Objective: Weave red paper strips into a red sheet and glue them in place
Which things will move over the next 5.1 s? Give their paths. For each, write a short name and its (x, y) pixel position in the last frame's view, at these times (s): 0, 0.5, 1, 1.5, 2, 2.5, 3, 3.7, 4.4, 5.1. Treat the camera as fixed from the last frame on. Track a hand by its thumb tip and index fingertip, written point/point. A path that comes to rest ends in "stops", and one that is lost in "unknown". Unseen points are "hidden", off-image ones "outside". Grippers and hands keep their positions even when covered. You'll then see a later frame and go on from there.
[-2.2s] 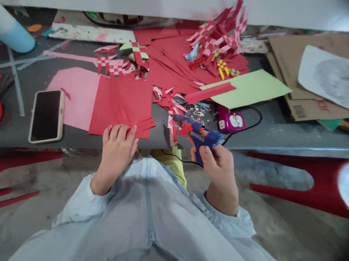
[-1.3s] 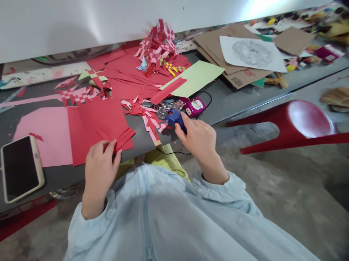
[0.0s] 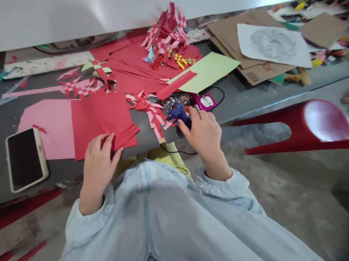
woven red paper strip piece: (117, 136) (117, 139) (106, 133) (106, 135) (105, 136) (116, 134) (120, 133) (123, 134) (120, 136) (122, 137)
left hand: (121, 147)/(113, 134) (120, 147)/(115, 143) (103, 134)/(105, 132) (98, 124)/(99, 126) (95, 132)/(88, 138) (110, 134)/(107, 140) (114, 133)/(110, 140) (116, 134)/(113, 140) (118, 133)/(115, 139) (120, 133)/(116, 140)
right hand: (180, 120)/(189, 109) (149, 127)/(149, 118) (118, 132)/(109, 118) (114, 122)/(115, 123) (137, 104)/(124, 119) (116, 129)/(121, 129) (120, 133)/(124, 132) (121, 131)/(124, 129) (121, 128)/(129, 135) (126, 129)/(131, 132)

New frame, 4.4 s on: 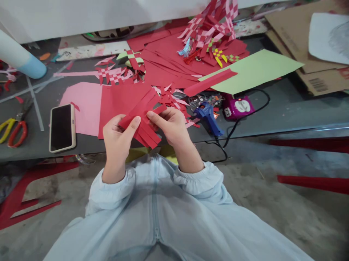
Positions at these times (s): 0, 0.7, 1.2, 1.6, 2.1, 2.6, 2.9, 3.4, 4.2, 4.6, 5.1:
woven red paper strip piece: (142, 120) (143, 121) (146, 122) (145, 124) (145, 122) (144, 121) (142, 120) (136, 122) (132, 120) (137, 122) (131, 122)
left hand: (140, 118)/(135, 123) (142, 117)/(136, 124) (144, 119)/(140, 125) (145, 121)/(141, 126) (145, 121)/(140, 126) (142, 119)/(138, 122) (140, 119)/(135, 124) (135, 121)/(130, 126) (131, 116)/(124, 119) (135, 119)/(129, 125) (129, 117)/(122, 123)
right hand: (145, 112)/(149, 122) (149, 113)/(152, 119) (144, 125)/(149, 121) (144, 126)/(150, 124) (146, 123)/(150, 122) (150, 113)/(152, 116) (161, 106)/(161, 109) (157, 108)/(158, 109) (152, 116)/(153, 119) (147, 115)/(150, 121) (174, 99)/(172, 104)

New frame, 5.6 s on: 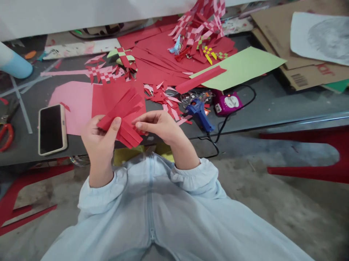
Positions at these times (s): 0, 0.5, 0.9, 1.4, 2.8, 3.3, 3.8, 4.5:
woven red paper strip piece: (122, 119) (123, 117) (121, 117) (129, 120) (121, 115) (126, 119) (126, 116) (124, 111)
left hand: (121, 118)/(115, 123) (120, 116)/(114, 122) (118, 116)/(112, 122) (127, 119)/(122, 123) (118, 116)/(112, 123) (124, 118)/(118, 124) (123, 115)/(118, 121) (122, 107)/(116, 117)
right hand: (131, 127)/(134, 126) (151, 108)/(151, 112) (166, 105)/(164, 109) (131, 121)/(138, 125) (168, 99)/(167, 104) (141, 115)/(146, 121) (134, 127)/(139, 126) (145, 118)/(148, 123)

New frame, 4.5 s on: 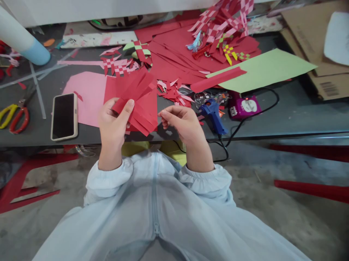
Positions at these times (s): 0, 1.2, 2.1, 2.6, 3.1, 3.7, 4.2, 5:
woven red paper strip piece: (137, 103) (121, 116) (124, 123) (132, 125) (113, 124) (105, 119) (117, 115) (136, 116)
left hand: (137, 98)/(128, 108) (119, 116)/(116, 121) (121, 127)/(115, 129) (127, 129)/(124, 132) (110, 125)/(107, 127) (95, 125)/(96, 119) (104, 126)/(115, 117) (124, 127)/(127, 109)
right hand: (157, 112)/(160, 118) (164, 116)/(165, 120) (153, 125)/(150, 115) (141, 125)/(143, 122) (186, 93)/(181, 99) (179, 104)/(181, 107) (143, 142)/(152, 147) (139, 121)/(142, 127)

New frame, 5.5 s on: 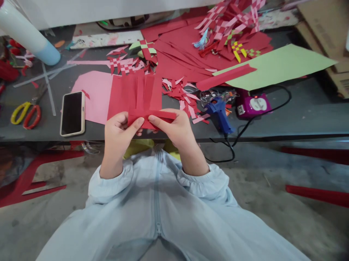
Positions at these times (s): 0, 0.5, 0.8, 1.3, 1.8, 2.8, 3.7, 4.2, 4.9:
woven red paper strip piece: (143, 110) (138, 109) (137, 106) (145, 108) (136, 105) (143, 110) (149, 114) (146, 109) (140, 108)
left hand: (147, 119)/(140, 121) (139, 113)/(132, 120) (140, 112)/(133, 118) (149, 116)/(145, 119) (139, 111)/(134, 116) (147, 116)/(142, 121) (156, 123)/(148, 129) (154, 121)/(149, 124) (143, 117)/(139, 120)
right hand: (146, 117)/(151, 123) (169, 109)/(170, 114) (161, 114)/(163, 117) (151, 113)/(152, 118) (170, 107)/(171, 111) (187, 95)/(187, 102) (179, 99)/(176, 105) (161, 113)/(157, 114) (180, 108)/(180, 112)

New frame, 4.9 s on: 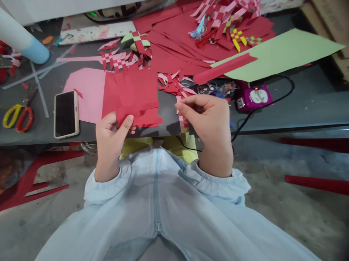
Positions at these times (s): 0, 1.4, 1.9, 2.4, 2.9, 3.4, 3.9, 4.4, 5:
woven red paper strip piece: (133, 107) (134, 107) (131, 109) (127, 117) (98, 128) (96, 136) (107, 138) (129, 140) (134, 140)
left hand: (136, 116)/(133, 120) (136, 116)/(137, 116) (131, 113)/(127, 122) (122, 120)/(123, 125) (86, 132)/(96, 135) (85, 144)/(95, 145) (96, 148)/(105, 146) (128, 147)/(129, 150) (132, 153)/(133, 155)
right hand: (175, 105)/(176, 109) (151, 113)/(150, 119) (176, 105)/(179, 118) (167, 123)/(173, 131) (165, 118)/(172, 130) (172, 117)/(177, 126) (178, 122)/(179, 127) (144, 158)/(136, 145) (147, 155)/(141, 149)

